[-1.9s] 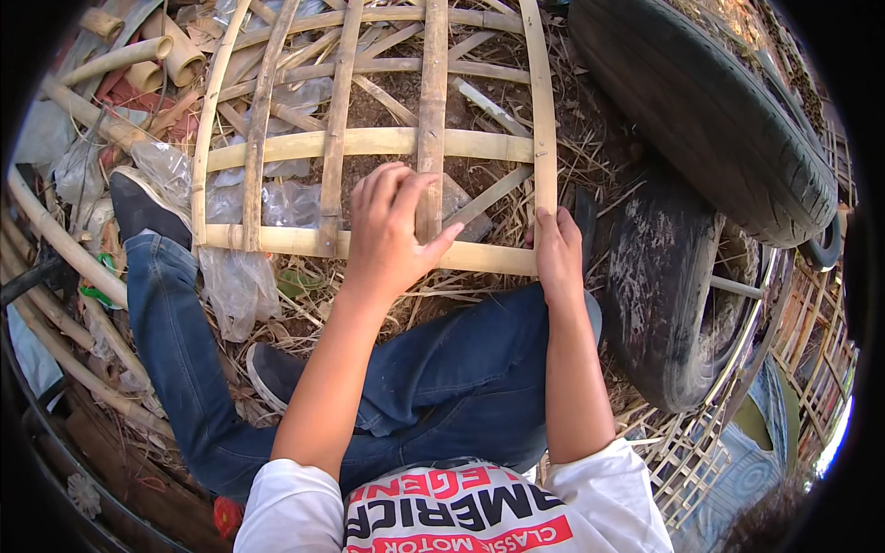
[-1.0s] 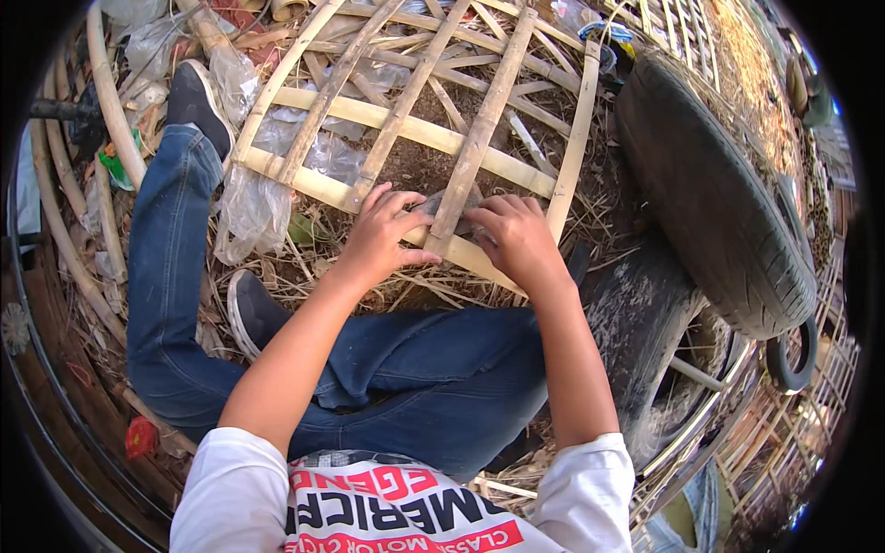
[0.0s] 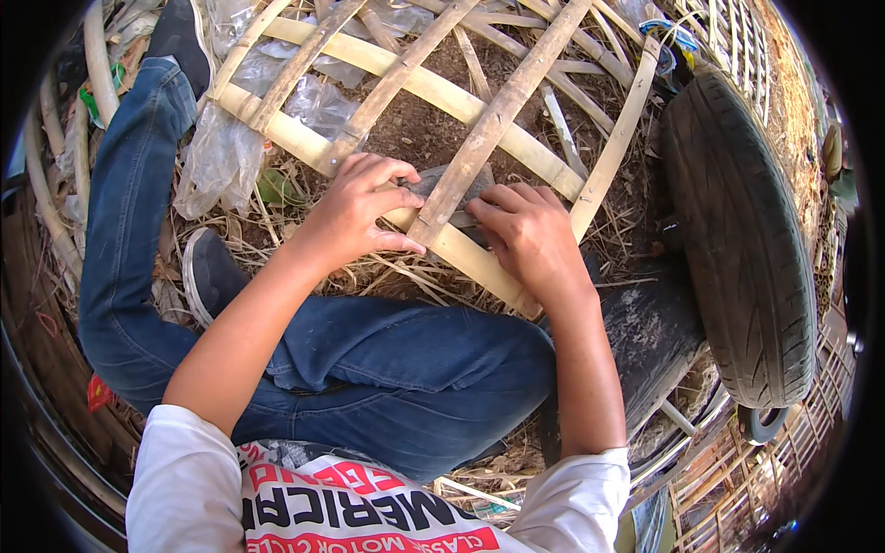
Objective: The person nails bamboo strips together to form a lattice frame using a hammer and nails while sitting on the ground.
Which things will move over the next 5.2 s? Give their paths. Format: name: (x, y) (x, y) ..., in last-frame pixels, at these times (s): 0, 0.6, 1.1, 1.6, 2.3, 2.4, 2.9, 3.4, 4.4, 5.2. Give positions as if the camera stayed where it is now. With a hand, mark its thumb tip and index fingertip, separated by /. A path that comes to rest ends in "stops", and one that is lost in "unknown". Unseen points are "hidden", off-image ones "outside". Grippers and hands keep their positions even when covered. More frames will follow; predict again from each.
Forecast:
bamboo lattice frame: (442, 94) (442, 90) (456, 96) (465, 73) (462, 74) (461, 73) (460, 68) (457, 74) (450, 91) (445, 92)
left hand: (414, 254)/(414, 205) (410, 250)/(417, 201) (416, 269)/(453, 188) (459, 274)/(493, 195) (455, 270)/(487, 210) (454, 270)/(487, 210) (507, 224)/(506, 195) (507, 213)/(497, 198) (500, 215)/(498, 212) (505, 212)/(500, 214)
right hand: (494, 226)/(479, 208) (499, 228)/(483, 207) (553, 222)/(558, 199) (574, 198)/(559, 193) (578, 201)/(564, 191) (577, 201)/(564, 190) (578, 203)/(571, 189) (579, 203)/(575, 189) (595, 223)/(592, 205) (594, 224)/(594, 205)

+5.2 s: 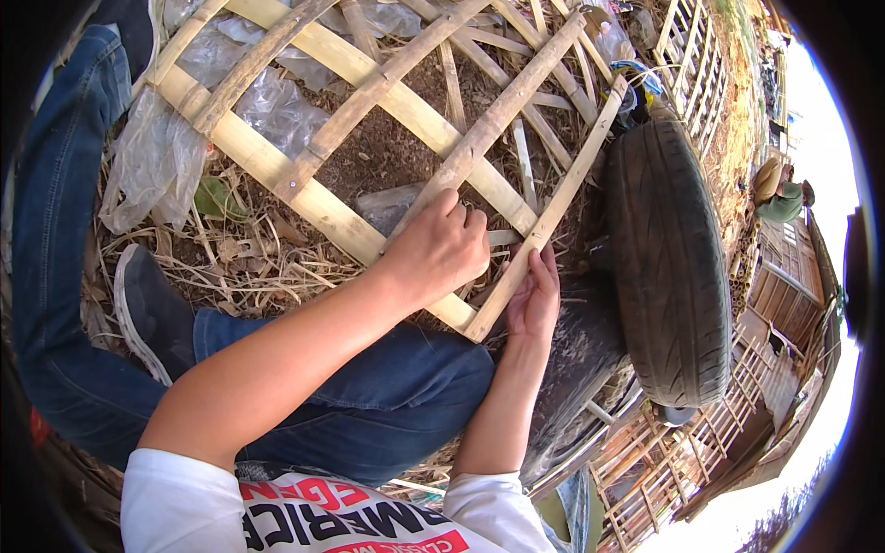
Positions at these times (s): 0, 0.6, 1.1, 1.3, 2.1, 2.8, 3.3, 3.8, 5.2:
left hand: (456, 240)/(451, 242) (455, 242)/(449, 242) (452, 244)/(445, 243) (453, 245)/(445, 244) (458, 241)/(449, 242) (379, 284)/(399, 207) (363, 274)/(370, 226) (383, 292)/(402, 197) (350, 266)/(392, 235)

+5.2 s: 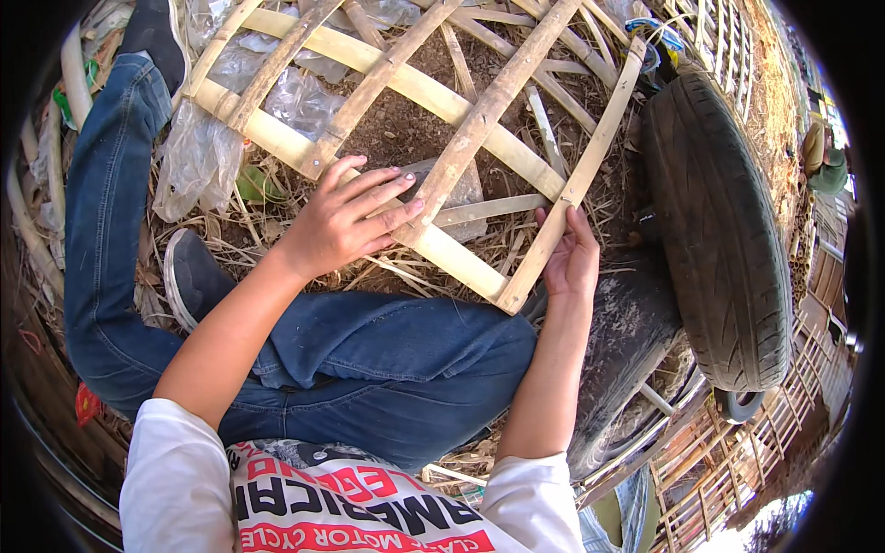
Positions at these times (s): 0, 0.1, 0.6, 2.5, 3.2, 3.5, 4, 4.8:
bamboo lattice frame: (426, 90) (426, 88) (431, 87) (455, 86) stops
dark machete: hidden hidden hidden (517, 310) (513, 298) (518, 300) (530, 297) (530, 297)
left hand: (387, 240)/(420, 204) (391, 239)/(421, 206) (387, 233)/(419, 198) (343, 256)/(341, 180) (222, 243)/(172, 193) (226, 246)/(179, 195) (232, 243)/(193, 191) (231, 245)/(196, 200)
right hand: (572, 207)/(563, 194) (573, 208)/(564, 194) (570, 203)/(561, 190) (463, 428)/(481, 422) (467, 383)/(491, 380) (478, 387)/(493, 385) (448, 391)/(452, 389) (465, 393)/(468, 388)

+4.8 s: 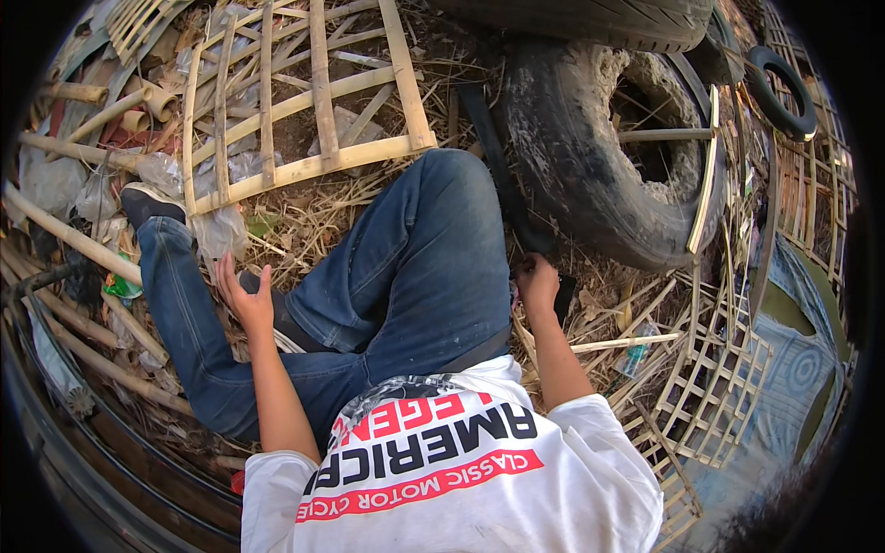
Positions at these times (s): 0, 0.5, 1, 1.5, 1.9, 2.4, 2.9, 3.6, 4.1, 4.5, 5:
ball-peen hammer: (664, 134) (664, 134) (664, 134) (664, 134) (664, 134) (664, 134) (652, 133) (703, 131) (562, 92) (384, 116) (351, 126)
small nail: hidden hidden (441, 284) (468, 264) (487, 227) (315, 178) (329, 159) (339, 158) stops
left hand: (266, 267)/(229, 253) (262, 263)/(231, 250) (440, 293)/(442, 271) (463, 284)/(464, 267) (484, 232)/(483, 218) (310, 183)/(306, 173) (324, 166)/(322, 161) (338, 164)/(334, 160) stops
right hand: (525, 265)/(526, 260) (515, 261)/(527, 264) (449, 287)/(449, 288) (466, 252)/(460, 251) (497, 230)/(474, 230) (709, 171)/(706, 143) (674, 147)/(671, 137) (744, 183)/(747, 166) (635, 185)/(640, 184) (478, 191)/(498, 197) (453, 195)/(461, 161)

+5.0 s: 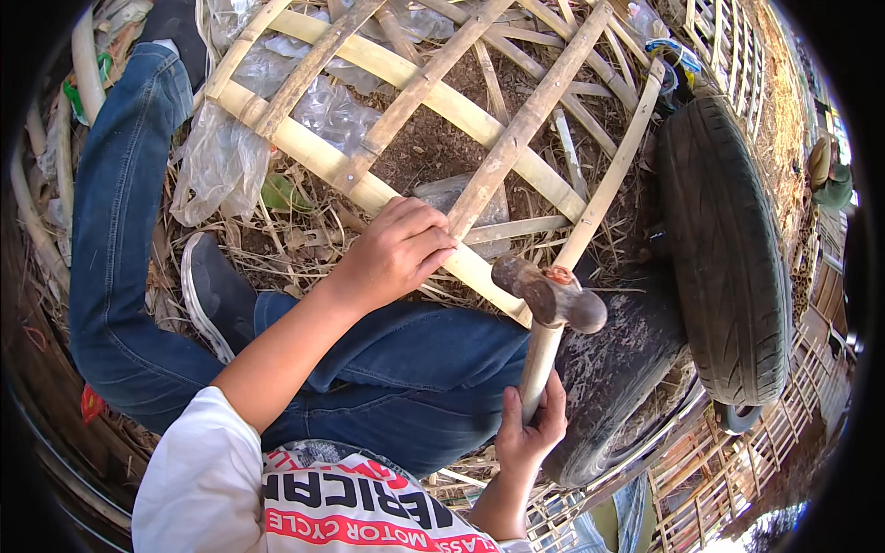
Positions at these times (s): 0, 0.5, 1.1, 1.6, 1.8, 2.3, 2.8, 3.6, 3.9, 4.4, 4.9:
ball-peen hammer: (543, 339) (519, 341) (493, 334) (493, 336) (475, 330) (470, 349) (465, 352) (483, 366) (483, 357) (459, 349) (436, 355)
right hand: (509, 389)/(541, 367) (505, 390)/(541, 367) (493, 383)/(529, 358) (498, 382)/(535, 359) (488, 379)/(524, 353) (484, 384)/(522, 360) (483, 375)/(521, 350) (490, 378)/(522, 359) (494, 372)/(510, 361) (488, 371)/(519, 346) (487, 370)/(523, 340)

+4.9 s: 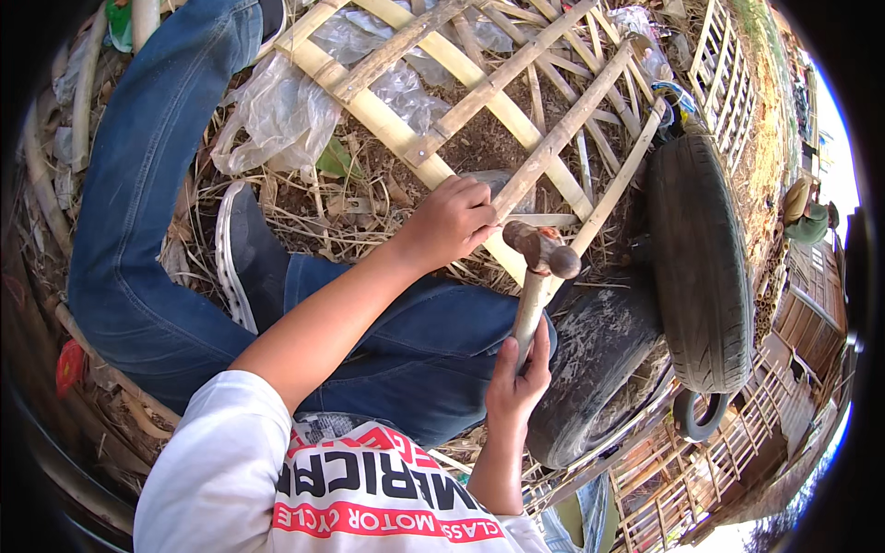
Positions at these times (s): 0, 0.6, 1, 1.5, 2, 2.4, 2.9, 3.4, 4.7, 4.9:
ball-peen hammer: (532, 293) (527, 287) (537, 289) (529, 277) (543, 277) (544, 277) (529, 269) (541, 291) (534, 283) (552, 288)
left hand: (492, 228)/(487, 223) (495, 230)/(486, 221) (492, 237)/(493, 219) (487, 242)/(512, 197) (488, 239)/(503, 199) (488, 236)/(512, 198) (487, 232)/(510, 195) (491, 237)/(510, 203) (484, 238)/(507, 198) (477, 243)/(513, 177)
right hand: (511, 337)/(540, 313) (507, 333)/(533, 309) (518, 328)/(542, 306) (510, 324)/(537, 302) (519, 325)/(549, 302) (519, 324)/(549, 303) (508, 317)/(537, 292) (513, 332)/(546, 309) (512, 326)/(539, 306) (524, 328)/(539, 314)

